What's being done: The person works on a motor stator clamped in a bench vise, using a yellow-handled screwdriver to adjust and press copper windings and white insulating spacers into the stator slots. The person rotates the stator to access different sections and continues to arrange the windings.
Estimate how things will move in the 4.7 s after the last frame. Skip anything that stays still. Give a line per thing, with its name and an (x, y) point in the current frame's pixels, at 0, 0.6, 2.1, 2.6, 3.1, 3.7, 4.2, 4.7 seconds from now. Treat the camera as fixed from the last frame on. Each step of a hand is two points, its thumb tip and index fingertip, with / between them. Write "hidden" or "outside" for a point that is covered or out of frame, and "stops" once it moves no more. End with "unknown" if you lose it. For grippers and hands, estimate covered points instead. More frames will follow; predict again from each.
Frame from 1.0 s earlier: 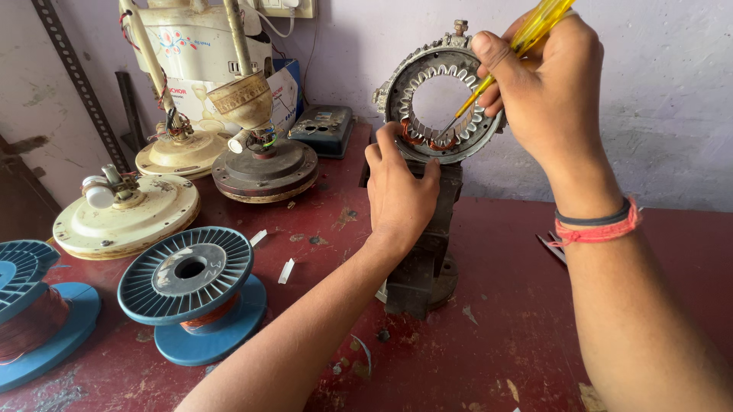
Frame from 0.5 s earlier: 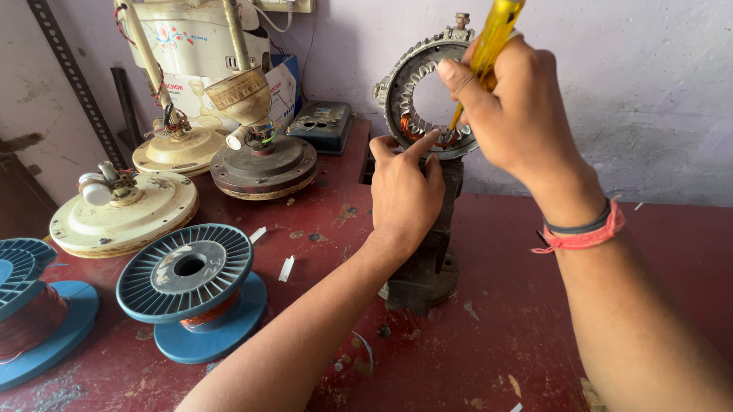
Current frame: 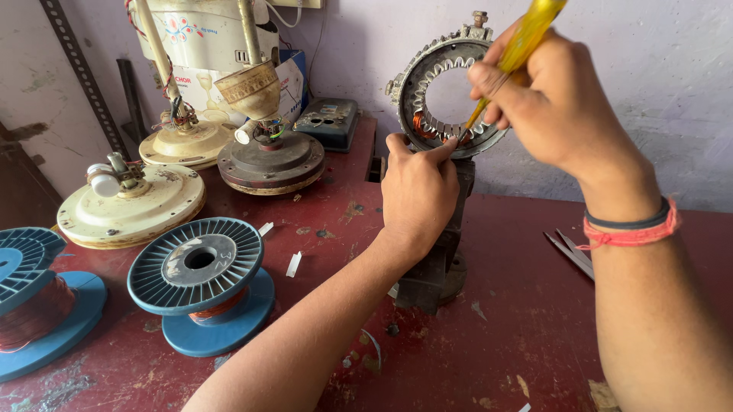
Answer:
yellow-handled screwdriver: (513, 55) (530, 51) (527, 52) (570, 97) (561, 105) (572, 97) (556, 106) (577, 90)
left hand: (446, 159)/(455, 138) (447, 161)/(455, 140) (458, 176)/(462, 129) (459, 174)/(458, 132) stops
right hand: (475, 65)/(485, 64) (497, 50)/(507, 50) (490, 60)/(499, 66) (499, 113)/(505, 109) (499, 118)/(506, 117) (506, 112)/(506, 118) (491, 121)/(499, 122) (508, 107)/(508, 113)

